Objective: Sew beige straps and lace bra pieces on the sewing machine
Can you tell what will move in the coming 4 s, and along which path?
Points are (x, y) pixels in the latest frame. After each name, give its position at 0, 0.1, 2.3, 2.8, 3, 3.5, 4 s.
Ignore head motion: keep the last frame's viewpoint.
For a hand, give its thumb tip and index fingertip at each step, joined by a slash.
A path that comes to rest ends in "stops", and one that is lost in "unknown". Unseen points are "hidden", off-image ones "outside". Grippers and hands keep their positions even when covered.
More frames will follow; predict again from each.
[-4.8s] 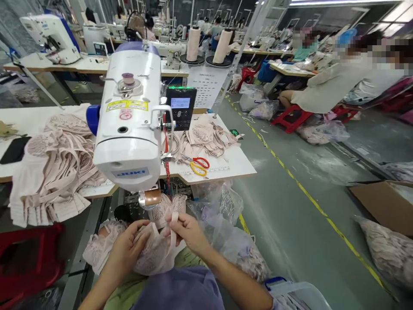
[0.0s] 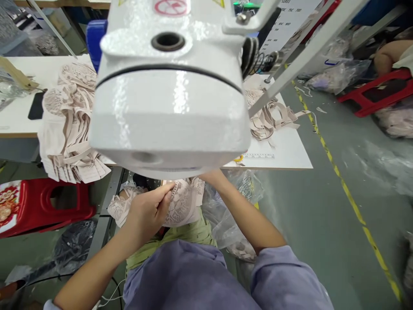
beige lace bra piece with strap: (184, 201) (183, 201) (187, 196) (190, 196) (188, 195) (178, 195) (174, 197)
left hand: (167, 194)/(173, 183) (166, 193)/(172, 183) (183, 199)/(182, 180) (182, 198)/(181, 179) (183, 199)/(181, 180) (159, 189)/(157, 173) (155, 188)/(159, 196)

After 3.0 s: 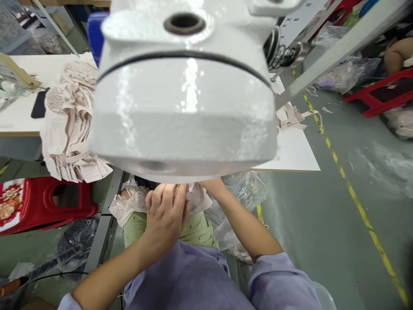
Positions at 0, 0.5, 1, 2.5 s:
beige lace bra piece with strap: (193, 197) (182, 197) (178, 199) (187, 233)
left hand: (187, 201)/(186, 182) (163, 190)/(161, 174) (158, 190)/(162, 197) (176, 212)/(194, 216)

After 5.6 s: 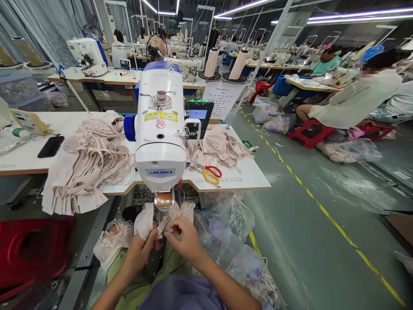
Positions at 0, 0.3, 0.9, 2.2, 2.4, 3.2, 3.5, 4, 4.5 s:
beige lace bra piece with strap: (158, 223) (167, 225) (162, 222) (162, 225) (163, 222) (167, 222) (168, 223) (167, 222) (159, 221)
left hand: (158, 229)/(157, 241) (164, 237)/(159, 250) (163, 226)/(165, 222) (167, 234)/(166, 233) (165, 230)/(165, 232) (169, 232)/(165, 239) (170, 230)/(163, 239) (171, 221)/(170, 223) (119, 236)/(137, 200)
right hand: (164, 232)/(167, 228) (165, 245)/(163, 235) (169, 232)/(165, 230) (173, 235)/(173, 240) (175, 232)/(172, 233) (174, 234)/(173, 228) (172, 233)/(173, 235) (173, 226)/(173, 228) (168, 220)/(166, 221)

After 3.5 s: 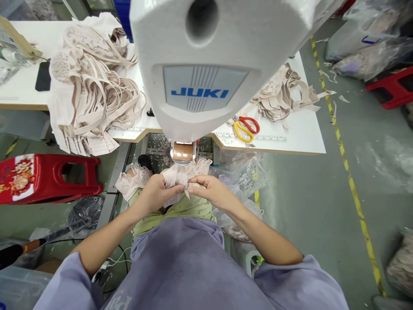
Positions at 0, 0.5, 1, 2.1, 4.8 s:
beige lace bra piece with strap: (182, 178) (181, 177) (173, 179) (174, 157) (176, 158)
left hand: (185, 187)/(176, 193) (187, 178)/(184, 179) (121, 193)/(144, 150) (178, 175)/(187, 152) (182, 171)/(182, 147)
right hand: (187, 189)/(187, 190) (189, 183)/(187, 184) (186, 180)/(182, 179) (189, 151)/(187, 153) unknown

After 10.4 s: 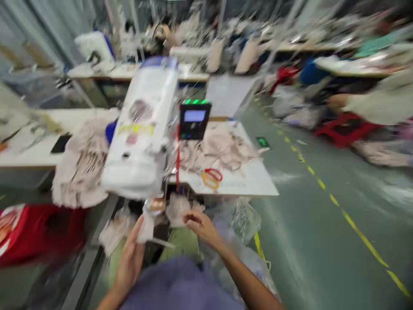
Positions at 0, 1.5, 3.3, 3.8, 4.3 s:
beige lace bra piece with strap: hidden (144, 236) (166, 226) (157, 230) (143, 229)
right hand: (188, 216)/(185, 217) (147, 247)/(142, 246) (152, 241)/(152, 237) (209, 180)/(207, 172) unknown

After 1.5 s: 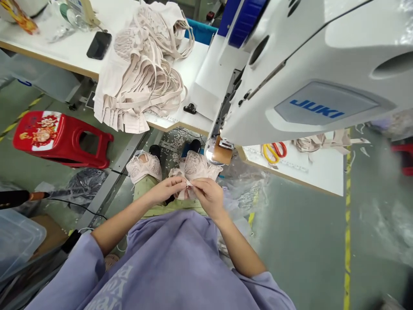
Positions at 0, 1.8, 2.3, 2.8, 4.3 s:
beige lace bra piece with strap: (192, 176) (213, 175) (206, 175) (194, 169) (192, 169)
red and yellow handled scissors: (272, 152) (272, 152) (271, 139) hidden (199, 194)
right hand: (194, 186)/(189, 183) (197, 182)/(194, 179) (278, 146)/(277, 135) unknown

